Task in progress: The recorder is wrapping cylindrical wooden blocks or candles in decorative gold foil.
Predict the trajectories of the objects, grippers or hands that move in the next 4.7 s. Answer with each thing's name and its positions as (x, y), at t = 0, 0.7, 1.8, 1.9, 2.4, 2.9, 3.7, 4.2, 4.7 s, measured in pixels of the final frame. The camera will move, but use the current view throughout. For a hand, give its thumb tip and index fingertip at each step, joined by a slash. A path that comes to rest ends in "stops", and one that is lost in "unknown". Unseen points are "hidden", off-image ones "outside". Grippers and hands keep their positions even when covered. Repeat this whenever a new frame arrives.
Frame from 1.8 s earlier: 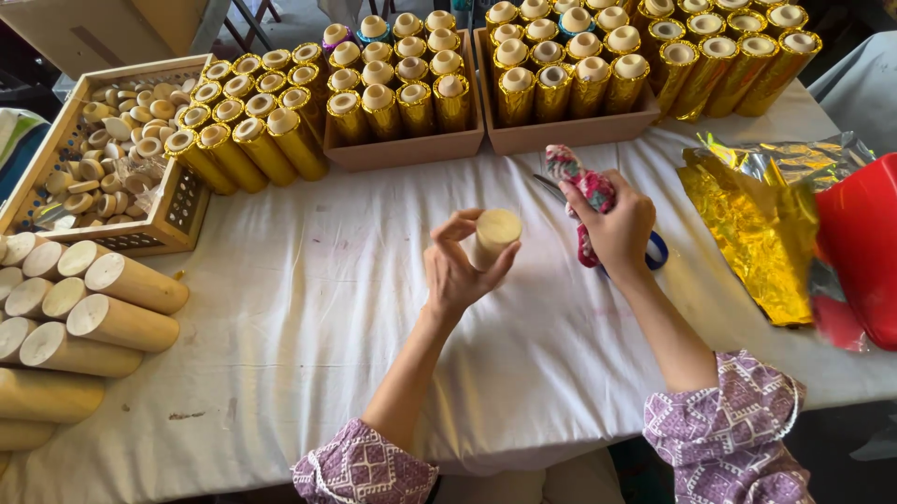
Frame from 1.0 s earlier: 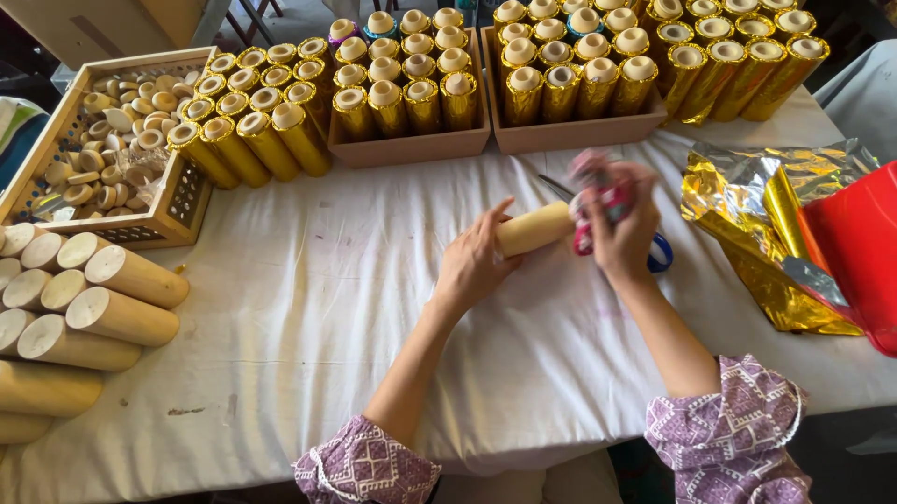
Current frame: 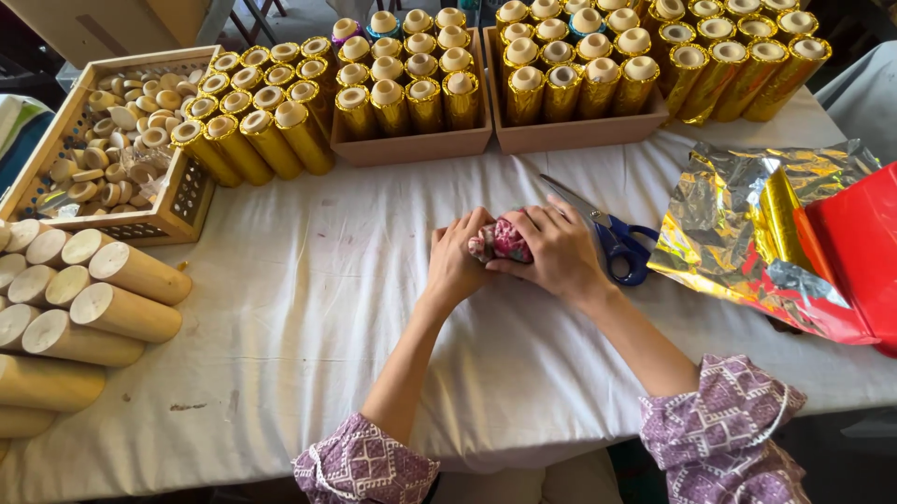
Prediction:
hollow wooden cylinder: (520, 242) (530, 248) (539, 241) (539, 230) (535, 224) (501, 250) (528, 233) (543, 226) (543, 226)
pink patterned cloth: (502, 241) (555, 204) (584, 191) (592, 190) (586, 195) (531, 230) (574, 224) (514, 275) (265, 251)
left hand: (504, 260)/(490, 227) (526, 264)/(511, 236) (537, 260)/(524, 225) (537, 255)/(519, 216) (536, 250)/(522, 210) (537, 257)/(491, 206) (537, 264)/(501, 213) (507, 255)/(492, 241) (212, 255)/(174, 257)
right hand: (491, 262)/(509, 214) (539, 197)/(567, 195) (580, 176)/(583, 187) (601, 170)/(592, 178) (569, 185)/(574, 182) (539, 224)/(527, 212) (553, 213)/(579, 188) (533, 313)/(522, 247) (506, 318)/(509, 250)

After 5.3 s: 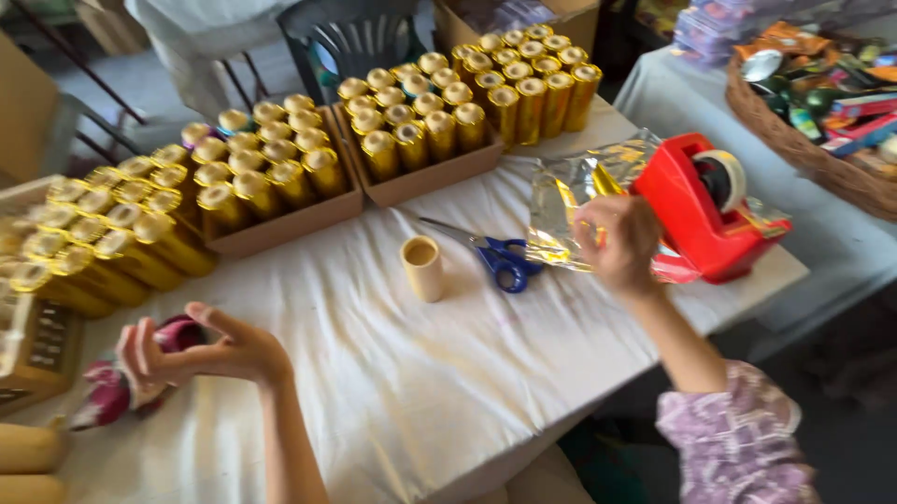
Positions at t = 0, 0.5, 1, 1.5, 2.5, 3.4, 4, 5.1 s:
gold and silver foil sheet: (561, 213) (561, 213) (561, 213) (561, 213) (580, 219) (577, 208) (580, 233) (580, 214)
gold and silver foil sheet: (608, 182) (608, 182) (608, 182) (608, 182) (608, 182) (607, 201) (618, 206) (735, 176)
left hand: (185, 303)/(146, 319) (221, 299)/(189, 313) (227, 296)/(194, 309) (235, 292)/(205, 305) (242, 278)/(215, 292) (576, 281)/(594, 241) (569, 267)/(570, 255) (565, 265)/(558, 256)
right hand: (573, 211)/(589, 211) (635, 243)/(637, 203) (655, 213)/(660, 208) (661, 208)/(669, 208) (554, 264)/(557, 258) (590, 239)/(602, 238) (640, 217)/(648, 219) (834, 163)/(859, 169)

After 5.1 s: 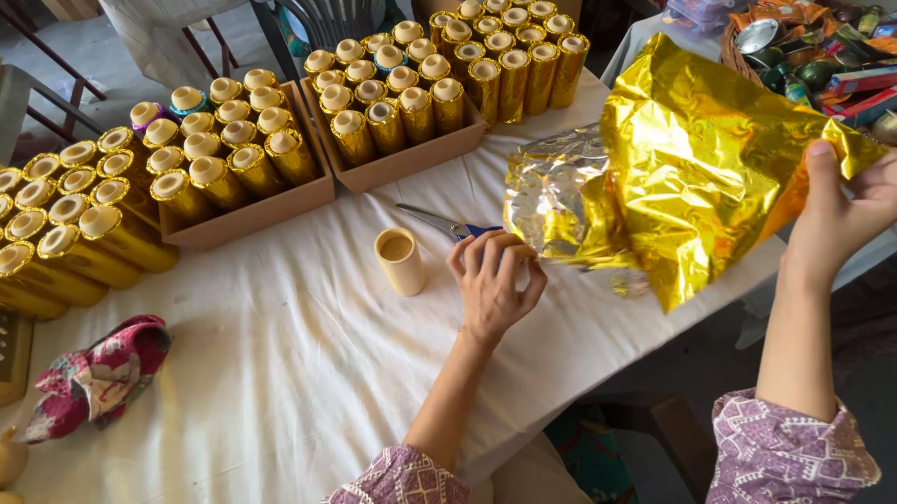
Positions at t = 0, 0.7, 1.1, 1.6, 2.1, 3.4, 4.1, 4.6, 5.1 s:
hollow wooden cylinder: (401, 260) (401, 260) (401, 260) (401, 260) (401, 260) (401, 260) (401, 260) (403, 260) (416, 286)
gold and silver foil sheet: (554, 203) (458, 259) (443, 344) (458, 300) (470, 284) (501, 298) (221, 331) (230, 333) (264, 312)
gold and silver foil sheet: (715, 161) (614, 305) (628, 293) (612, 198) (609, 206) (571, 211) stops
red tape dispenser: (685, 185) (685, 185) (685, 185) (720, 194) (714, 167) (671, 195) (660, 219) stops
left hand: (534, 261)/(527, 251) (534, 329)/(526, 318) (630, 356)/(623, 309) (628, 265)/(617, 225) (632, 258)/(622, 224) (645, 219)/(616, 155) (348, 338)/(288, 327) (325, 308)/(292, 317) (256, 343)/(263, 340)
right hand: (817, 150)/(842, 157) (692, 248)/(715, 227) (696, 253)/(733, 234) (719, 244)/(794, 203) (744, 188)/(781, 170) (669, 247)/(732, 211) (392, 280)/(404, 258) (363, 305)/(402, 226) (397, 290)/(373, 283)

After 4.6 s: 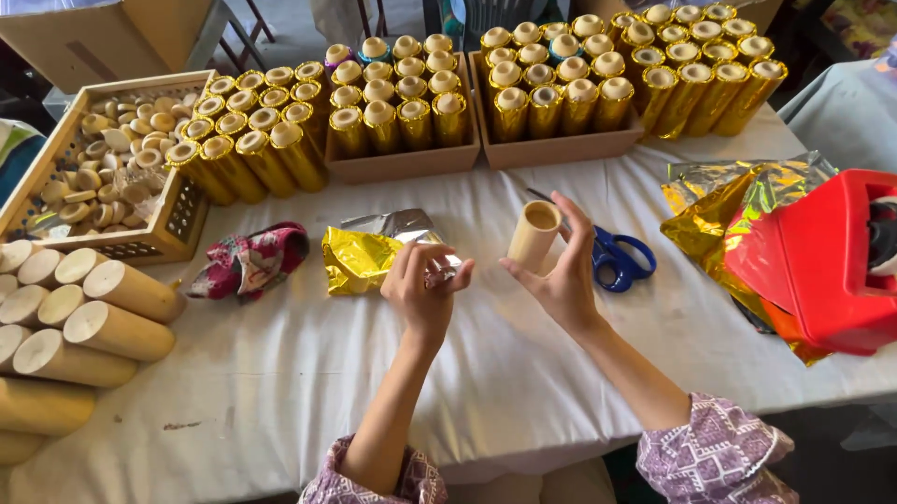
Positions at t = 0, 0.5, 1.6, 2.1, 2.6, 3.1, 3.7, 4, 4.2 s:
hollow wooden cylinder: (533, 237) (533, 265) (508, 304) (517, 294) (528, 289) (519, 302) (521, 291) stops
gold and silver foil sheet: (381, 252) (419, 241) (441, 244) (426, 240) (421, 257) (407, 249) (442, 225) (453, 217) (459, 215)
left hand: (474, 253)/(445, 251) (424, 261)/(418, 263) (431, 289)/(432, 274) (474, 302)/(460, 286) (490, 296)/(465, 296) (431, 263)/(426, 278) (502, 294)/(468, 283) (486, 279)/(466, 275) (480, 276)/(470, 261)
right hand: (502, 261)/(565, 199) (538, 257)/(508, 247) (519, 279)/(466, 273) (527, 271)/(473, 263) (541, 267)/(490, 254) (535, 288)/(468, 269) (523, 284)/(488, 264) (514, 277)/(504, 259) (506, 281)/(502, 270)

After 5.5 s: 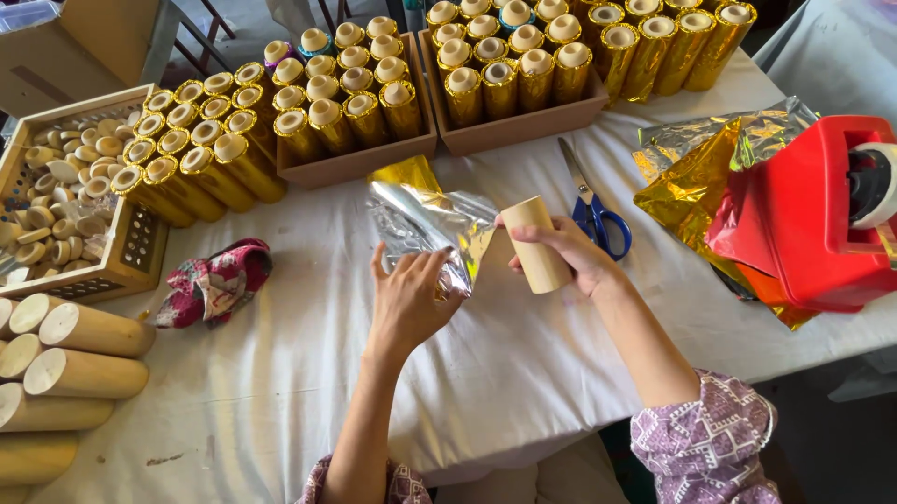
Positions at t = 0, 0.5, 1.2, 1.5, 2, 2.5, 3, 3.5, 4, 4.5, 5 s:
hollow wooden cylinder: (535, 245) (536, 267) (532, 225) (500, 258) (515, 236) (511, 245) (493, 276) (477, 245) (458, 229) (464, 227) (481, 243)
gold and silver foil sheet: (429, 224) (390, 219) (417, 243) (435, 238) (446, 242) (423, 236) (413, 252) (412, 263) (417, 268) (418, 263) (463, 265)
left hand: (460, 293)/(448, 254) (421, 246)/(410, 232) (494, 300)/(487, 263) (520, 319)/(511, 279) (523, 325)/(517, 282) (478, 277)/(456, 239) (485, 298)/(474, 245) (474, 274)/(446, 238) (469, 255)/(430, 231) (475, 255)/(438, 233) (479, 265)/(448, 233)
right hand: (518, 232)/(502, 225) (515, 272)/(512, 263) (544, 232)/(522, 196) (511, 277)/(492, 211) (505, 254)/(517, 200) (502, 266)/(503, 207) (491, 312)/(481, 226) (533, 256)/(528, 226) (518, 238)/(497, 231) (511, 246)/(504, 214) (545, 290)/(543, 246)

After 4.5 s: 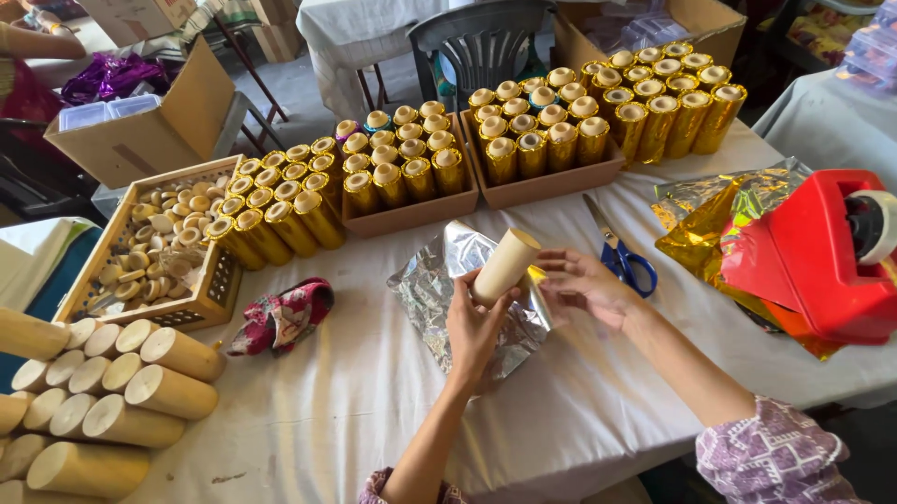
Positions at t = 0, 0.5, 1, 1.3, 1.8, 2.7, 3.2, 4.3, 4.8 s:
hollow wooden cylinder: (505, 267) (519, 281) (525, 278) (519, 279) (544, 293) (556, 309) (552, 316) (555, 323) (552, 326)
gold and silver foil sheet: (462, 301) (500, 305) (511, 301) (500, 297) (502, 288) (501, 290) (490, 281) (496, 290) (496, 290)
left hand: (516, 291)/(481, 273) (518, 301)/(490, 273) (522, 303)/(495, 273) (524, 303)/(490, 277) (543, 314)/(514, 280) (528, 350)/(499, 274) (541, 348)/(524, 280) (571, 368)/(552, 297) (464, 425)/(513, 351)
right hand: (546, 284)/(538, 258) (577, 326)/(573, 287) (570, 248)/(554, 246) (559, 257)/(556, 231) (559, 277)/(550, 257) (565, 338)/(550, 292) (567, 347)/(549, 300) stops

